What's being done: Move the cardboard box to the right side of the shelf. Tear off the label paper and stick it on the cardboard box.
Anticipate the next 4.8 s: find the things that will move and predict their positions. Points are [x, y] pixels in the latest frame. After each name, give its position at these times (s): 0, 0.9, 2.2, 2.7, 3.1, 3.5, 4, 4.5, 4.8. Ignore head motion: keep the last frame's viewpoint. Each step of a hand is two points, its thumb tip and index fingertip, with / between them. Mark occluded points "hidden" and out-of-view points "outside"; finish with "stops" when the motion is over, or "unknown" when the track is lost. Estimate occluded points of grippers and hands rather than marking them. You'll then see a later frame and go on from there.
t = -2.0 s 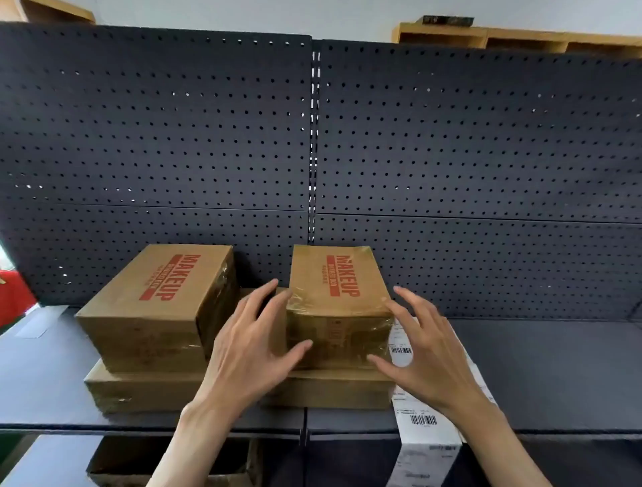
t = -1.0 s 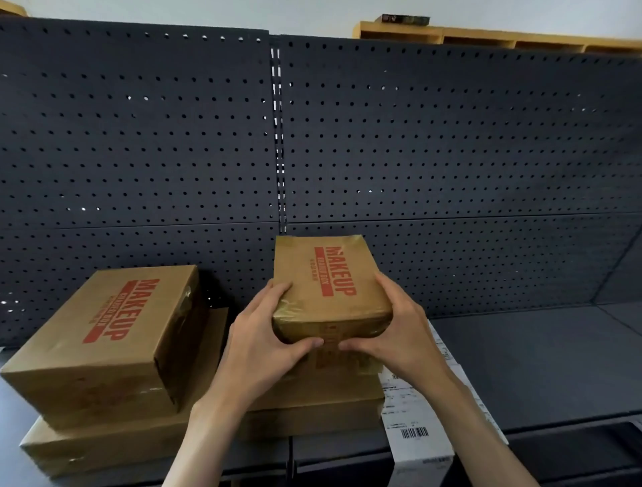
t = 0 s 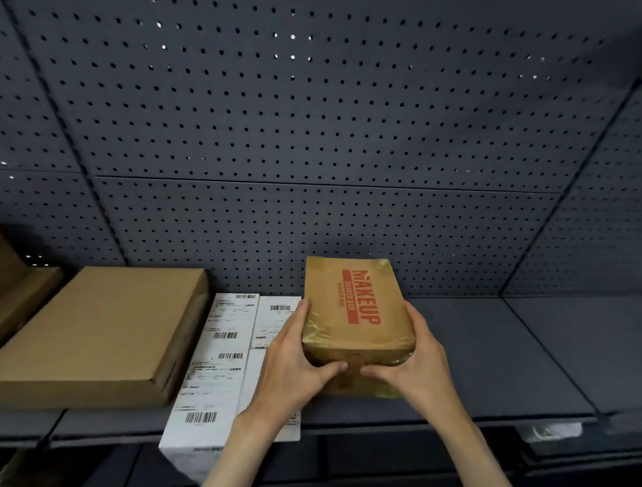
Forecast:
single white shipping label: [269, 397] [269, 397] [276, 385] [277, 392] [273, 383] [267, 390] [267, 383] [263, 374] [263, 368]
short label strip with backing paper: [278, 319] [278, 319] [273, 326] [271, 330] [265, 330] [251, 337] [251, 331] [250, 326] [254, 320]
left hand: [348, 364]/[305, 293] [295, 372]/[289, 346] [255, 383]/[261, 394] [252, 386]/[263, 392] [240, 406]/[251, 403] [247, 414]/[256, 412] [249, 399]/[254, 404] [255, 394]/[260, 397] [258, 394]/[264, 396]
right hand: [357, 374]/[397, 299] [346, 375]/[359, 362] [277, 417]/[277, 413] [242, 440]/[250, 403] [250, 413]/[257, 387] [253, 408]/[257, 388] [259, 398]/[260, 383] [259, 396]/[255, 384] [263, 395]/[264, 393]

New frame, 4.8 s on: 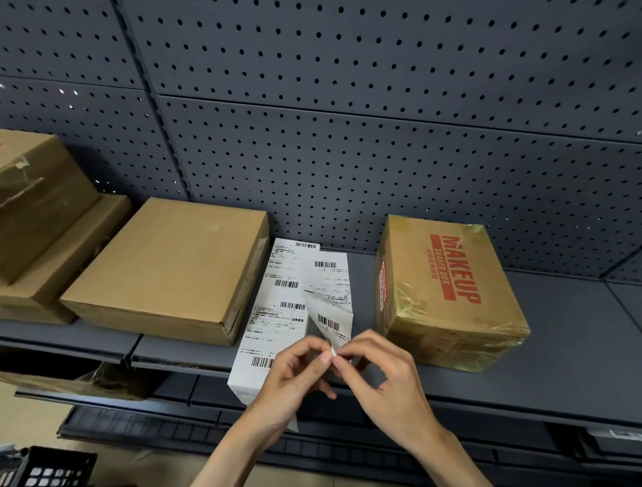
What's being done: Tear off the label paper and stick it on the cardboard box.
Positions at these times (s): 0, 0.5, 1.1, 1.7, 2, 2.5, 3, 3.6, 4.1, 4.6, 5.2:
short label strip with backing paper: [328, 277] [331, 260] [329, 260] [329, 257] [324, 258] [312, 275] [311, 273] [311, 274] [309, 281] stops
left hand: [332, 357]/[335, 358] [339, 358]/[343, 366] [342, 358]/[346, 369] [341, 360]/[345, 370] [340, 359]/[341, 369] [333, 359]/[337, 363] [340, 368]/[344, 364] [339, 364]/[342, 364] [330, 368]/[338, 369] [338, 367]/[341, 370] [334, 361]/[337, 368]
right hand: [336, 358]/[336, 356] [341, 364]/[340, 363] [348, 360]/[346, 365] [347, 361]/[342, 363] [341, 362]/[338, 360] [350, 366]/[342, 357] [352, 366]/[345, 356] [352, 364]/[346, 356] [346, 371]/[341, 363] [344, 367]/[344, 369] [345, 370]/[339, 364]

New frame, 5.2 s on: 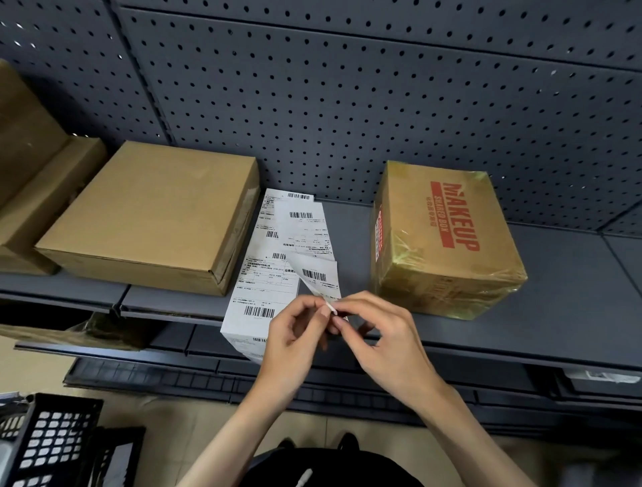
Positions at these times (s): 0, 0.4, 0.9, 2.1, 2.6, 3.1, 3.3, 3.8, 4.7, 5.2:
single white shipping label: [318, 280] [328, 281] [322, 277] [310, 274] [318, 286] [317, 298] [311, 315] [319, 329] [315, 315] [305, 315]
short label strip with backing paper: [304, 229] [301, 229] [298, 224] [277, 211] [278, 222] [291, 242] [286, 242] [288, 253] [294, 248] [298, 235]
left hand: [327, 309]/[331, 314] [323, 305]/[330, 312] [333, 304]/[336, 311] [333, 310]/[336, 318] [303, 269]/[299, 282] [297, 275]/[307, 269] [294, 272]/[302, 265] [304, 274]/[315, 264] [307, 269]/[320, 265] [303, 256]/[302, 286]
right hand: [338, 316]/[332, 311] [349, 313]/[341, 308] [340, 313]/[337, 310] [343, 312]/[342, 315] [347, 319]/[345, 323] [313, 263]/[305, 255] [317, 260]/[308, 254] [315, 259]/[309, 245] [318, 268]/[316, 261] [317, 269]/[315, 263]

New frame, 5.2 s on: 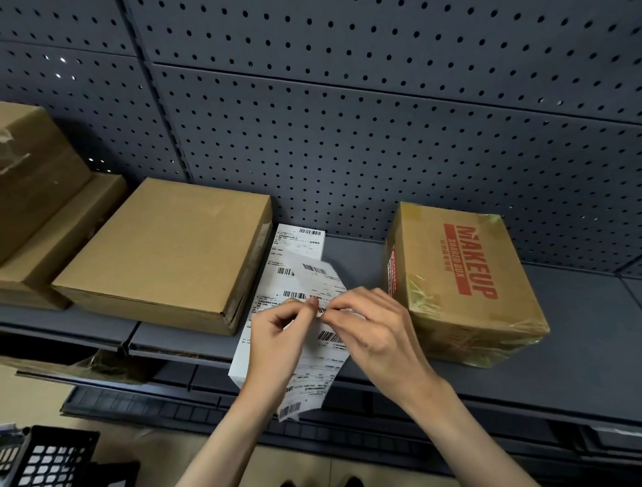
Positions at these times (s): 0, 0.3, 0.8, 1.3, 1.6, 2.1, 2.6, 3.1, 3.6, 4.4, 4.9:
single white shipping label: [318, 363] [329, 362] [340, 360] [326, 361] [316, 368] [324, 356] [327, 355] [349, 344] [350, 356] [340, 355] [333, 361]
short label strip with backing paper: [312, 278] [307, 292] [313, 294] [298, 286] [306, 297] [302, 294] [305, 281] [335, 282] hidden hidden hidden
left hand: [317, 299]/[315, 333] [313, 295]/[304, 336] [314, 291]/[318, 324] [287, 295]/[295, 321] [306, 293]/[326, 308] [321, 316]/[331, 298] [326, 310]/[325, 294] [316, 289]/[304, 274] [337, 291]/[338, 302] [332, 303]/[335, 320] [339, 312]/[342, 324]
right hand: [330, 313]/[328, 307] [334, 308]/[335, 306] [337, 308]/[334, 302] [337, 296]/[358, 274] [347, 295]/[354, 290] [346, 300]/[345, 284] [347, 301]/[352, 293] [352, 290]/[375, 275] [343, 297]/[368, 267] [341, 307]/[337, 301] [347, 317]/[349, 319]

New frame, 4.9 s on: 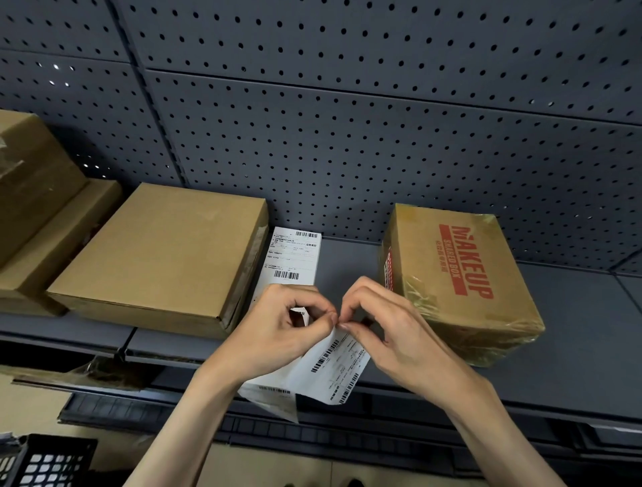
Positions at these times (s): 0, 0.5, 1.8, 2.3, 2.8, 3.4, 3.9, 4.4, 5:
single white shipping label: [330, 365] [329, 364] [353, 343] [431, 428] [457, 295] [474, 270] [477, 259] [522, 305] [497, 260]
short label strip with backing paper: hidden hidden [336, 239] [329, 244] [342, 285] [327, 281] stops
left hand: [335, 316]/[338, 328] [339, 313]/[338, 323] [302, 181]/[300, 192] [316, 206]/[314, 212] [357, 308]/[348, 302] [442, 324]/[429, 318] [413, 295]/[424, 298] [496, 222]/[502, 229] [454, 245]/[457, 261]
right hand: [344, 320]/[346, 323] [347, 316]/[349, 318] [390, 414]/[402, 406] [475, 400]/[516, 421] [512, 280]/[536, 264] [521, 225]/[529, 218] [528, 224]/[539, 221] [521, 243]/[521, 239] [526, 229]/[524, 229]

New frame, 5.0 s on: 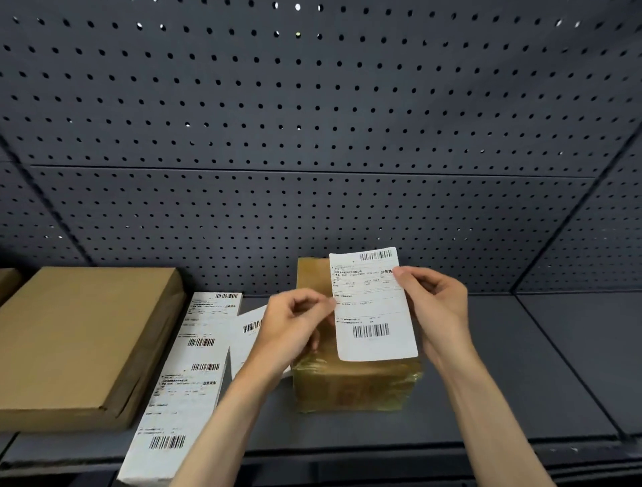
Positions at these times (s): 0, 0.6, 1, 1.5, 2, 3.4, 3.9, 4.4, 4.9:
small taped MAKEUP cardboard box: [355, 339] [355, 339] [355, 339] [355, 339] [355, 339] [352, 332] [372, 329] [502, 323] [573, 324]
single white shipping label: [371, 305] [353, 301] [352, 302] [353, 306] [353, 308] [353, 305] [374, 303] [503, 297] [575, 297]
left hand: [330, 297]/[333, 312] [322, 295]/[322, 304] [323, 295]/[318, 306] [321, 295]/[308, 306] [338, 290]/[337, 263] [318, 336]/[304, 316] [357, 348]/[328, 319] [500, 336]/[457, 306] [573, 331]/[523, 307]
right hand: [395, 273]/[392, 273] [375, 276]/[377, 277] [369, 275]/[373, 273] [369, 279]/[384, 267] [368, 285]/[368, 268] [386, 336]/[393, 322] [403, 344]/[409, 325] [556, 337]/[541, 321] [616, 331]/[604, 321]

